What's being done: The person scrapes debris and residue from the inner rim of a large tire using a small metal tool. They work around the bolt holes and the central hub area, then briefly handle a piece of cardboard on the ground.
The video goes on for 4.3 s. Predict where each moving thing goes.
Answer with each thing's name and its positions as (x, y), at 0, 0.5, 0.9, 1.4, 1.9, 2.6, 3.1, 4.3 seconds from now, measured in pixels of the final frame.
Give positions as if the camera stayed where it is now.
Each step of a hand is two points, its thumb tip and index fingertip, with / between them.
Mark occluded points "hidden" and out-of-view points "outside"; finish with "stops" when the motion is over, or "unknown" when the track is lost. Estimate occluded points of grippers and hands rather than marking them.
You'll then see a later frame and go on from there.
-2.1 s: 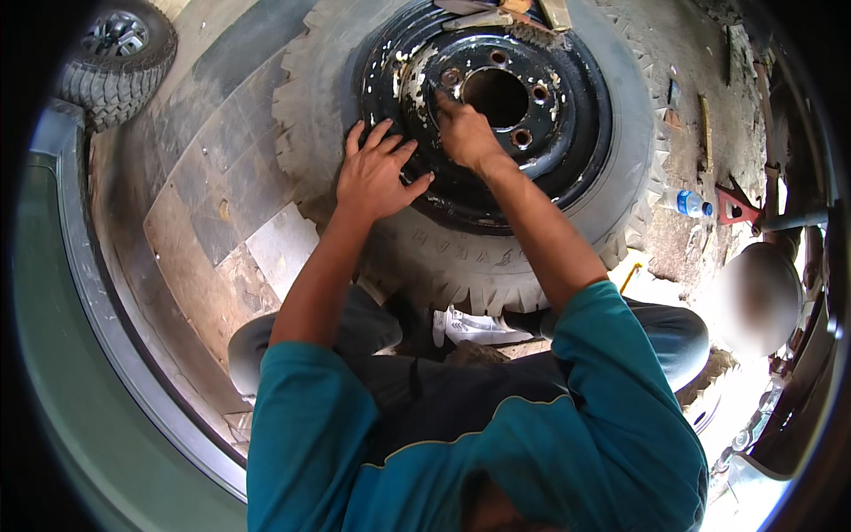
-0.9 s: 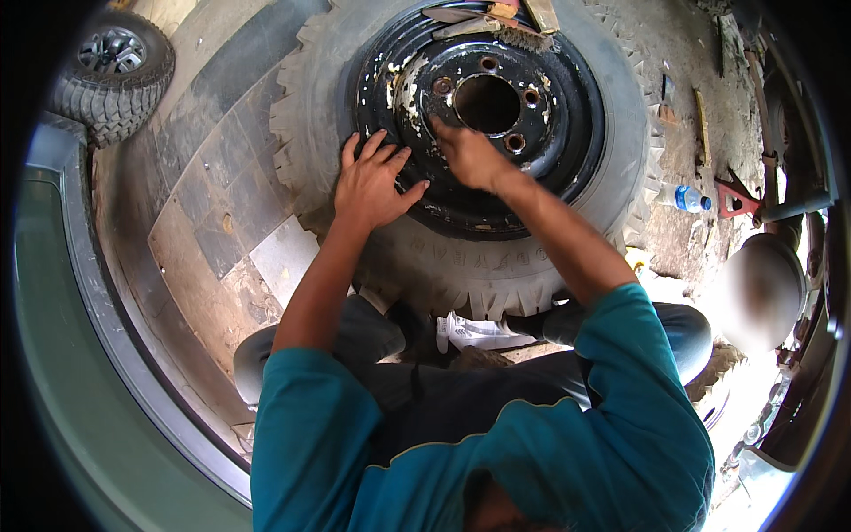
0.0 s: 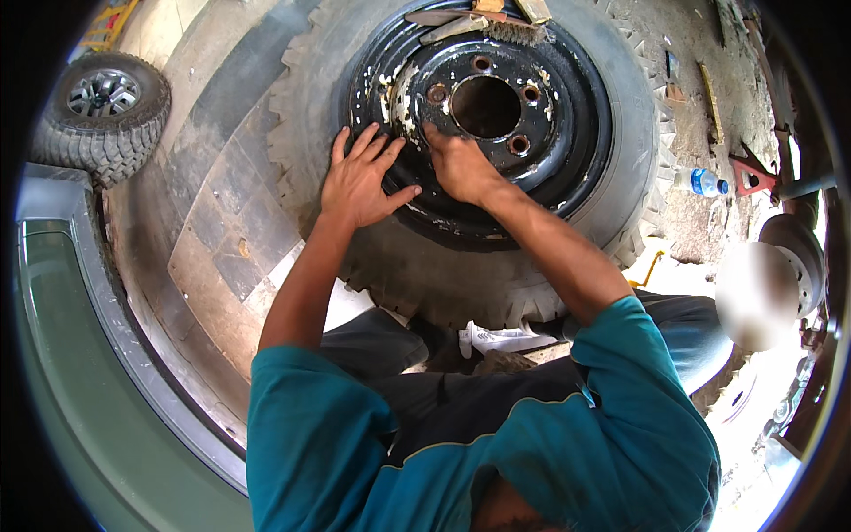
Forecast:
small gray-brown scraping piece: (428, 126) (427, 115) (426, 98) (423, 105) (423, 107) (428, 84) (435, 72) (445, 70)
right hand: (435, 143)/(429, 123) (429, 133)/(427, 122) (427, 120)/(421, 109) (427, 128)/(423, 109) (422, 123)/(421, 115) (423, 106)/(420, 95) (428, 95)/(432, 78) (439, 92)/(439, 82)

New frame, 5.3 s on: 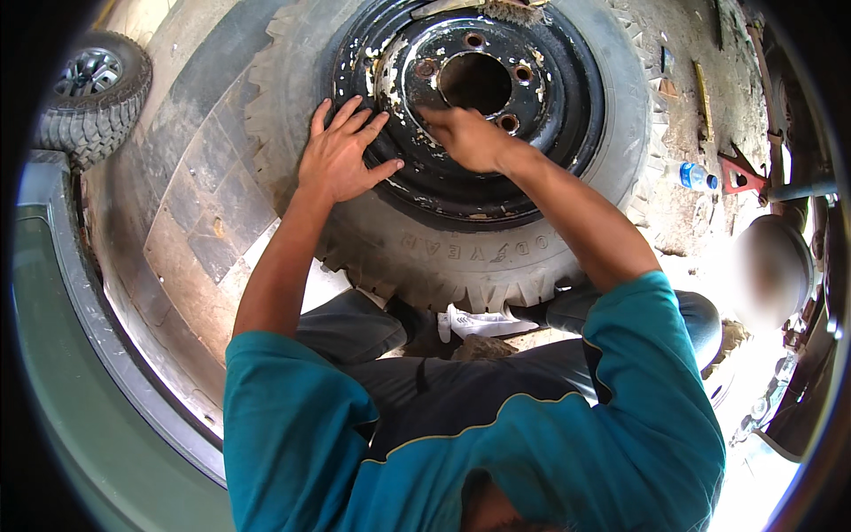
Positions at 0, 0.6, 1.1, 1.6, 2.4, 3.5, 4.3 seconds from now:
small gray-brown scraping piece: (420, 110) (422, 110) (416, 79) (422, 108) (416, 88) (425, 55) (413, 78)
right hand: (434, 132)/(419, 113) (433, 131)/(419, 110) (424, 99)/(413, 84) (421, 122)/(413, 102) (415, 107)/(410, 97) (415, 71)/(413, 72) (405, 91)/(404, 88)

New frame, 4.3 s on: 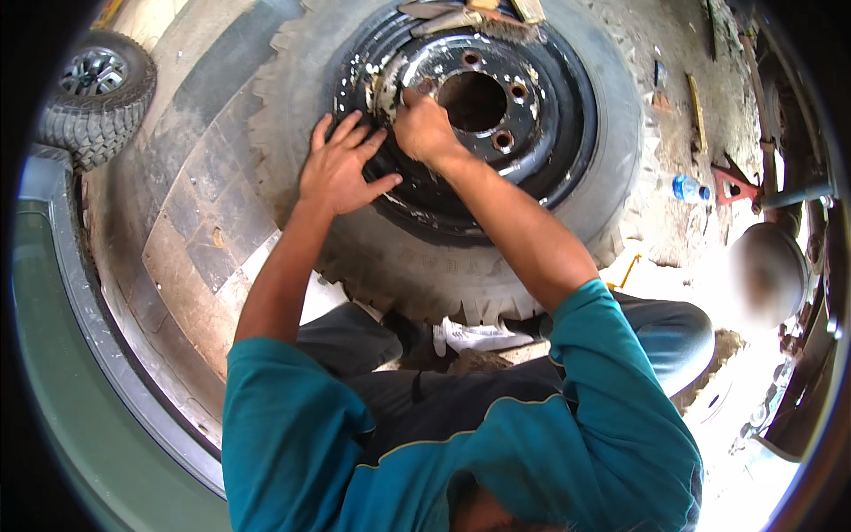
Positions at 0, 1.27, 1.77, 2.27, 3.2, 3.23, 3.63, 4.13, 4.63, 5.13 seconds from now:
small gray-brown scraping piece: (408, 93) (413, 99) (426, 140) (430, 143) (434, 145) (425, 139) (429, 141) (423, 132) stops
right hand: (401, 106)/(400, 103) (419, 128)/(407, 116) (436, 152)/(420, 133) (443, 156)/(425, 137) (447, 154)/(425, 138) (443, 151)/(422, 133) (449, 159)/(425, 139) (443, 155)/(421, 135) stops

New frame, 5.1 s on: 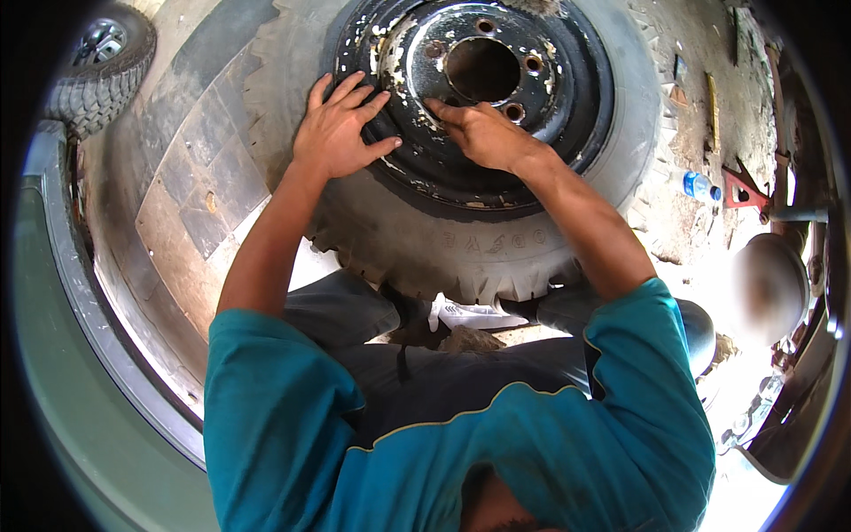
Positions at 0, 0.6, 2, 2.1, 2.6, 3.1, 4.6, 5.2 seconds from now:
small gray-brown scraping piece: (431, 105) (426, 100) (419, 82) (419, 84) (418, 60) (418, 55) (411, 71) (422, 48)
right hand: (448, 127)/(426, 105) (443, 124)/(426, 100) (428, 110)/(417, 90) (427, 105)/(417, 86) (417, 85)/(409, 67) (417, 81)/(414, 77) (412, 80)/(412, 73) (410, 75)/(412, 65)

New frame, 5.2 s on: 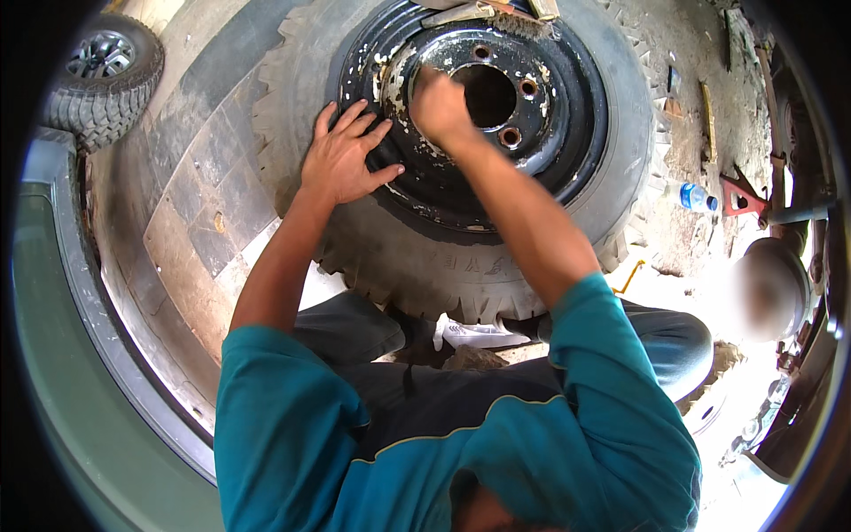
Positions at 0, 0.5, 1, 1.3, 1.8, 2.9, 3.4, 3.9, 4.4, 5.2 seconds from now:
small gray-brown scraping piece: (424, 72) (416, 76) (448, 55) (461, 120) (489, 158) (447, 134) (451, 140) (444, 140) (430, 102) (432, 133)
right hand: (414, 98)/(415, 88) (417, 92)/(422, 81) (442, 65)/(445, 57) (469, 137)/(454, 116) (512, 169)/(481, 154) (478, 156)/(454, 146) (474, 156)/(451, 149) (461, 152)/(442, 139) (445, 131)/(436, 122) (440, 146)/(433, 136)

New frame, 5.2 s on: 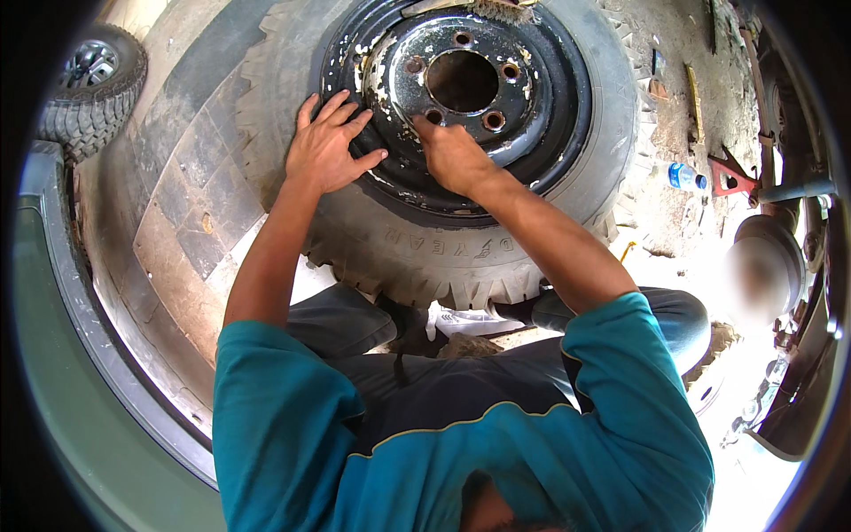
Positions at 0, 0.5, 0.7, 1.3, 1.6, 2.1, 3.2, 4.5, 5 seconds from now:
small gray-brown scraping piece: (418, 121) (417, 98) (418, 89) (416, 80) (416, 90) (414, 97) (411, 80) (408, 104) (411, 87)
right hand: (427, 134)/(419, 124) (425, 114)/(416, 100) (431, 109)/(418, 95) (425, 103)/(414, 88) (434, 116)/(412, 96) (439, 126)/(415, 104) (423, 108)/(413, 96) (423, 114)/(413, 104) (423, 107)/(416, 95)

